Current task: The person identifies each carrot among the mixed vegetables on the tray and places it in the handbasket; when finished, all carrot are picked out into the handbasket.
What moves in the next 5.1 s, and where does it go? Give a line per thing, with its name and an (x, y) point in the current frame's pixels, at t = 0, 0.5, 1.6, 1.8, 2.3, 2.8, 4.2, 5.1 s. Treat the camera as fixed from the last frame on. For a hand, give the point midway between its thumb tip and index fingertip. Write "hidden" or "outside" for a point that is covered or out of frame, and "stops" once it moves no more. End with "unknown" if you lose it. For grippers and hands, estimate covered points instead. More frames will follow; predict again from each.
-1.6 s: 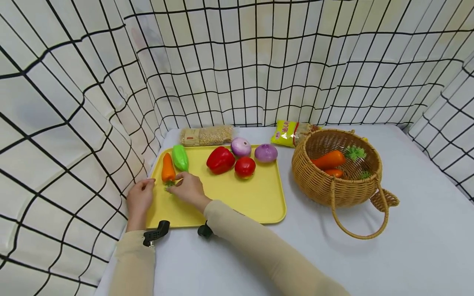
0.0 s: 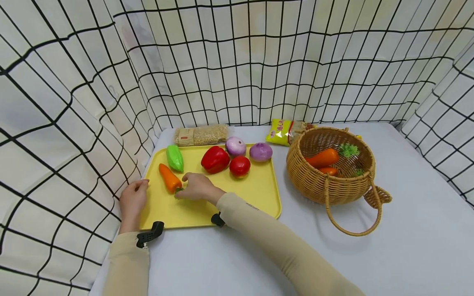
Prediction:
orange carrot with green leaves: (170, 178) (170, 175) (191, 172) (196, 171) (229, 169) (282, 162) (326, 150) (323, 158)
right hand: (172, 188) (165, 181) (189, 173) (195, 170) (231, 167) (288, 161) (324, 144) unknown

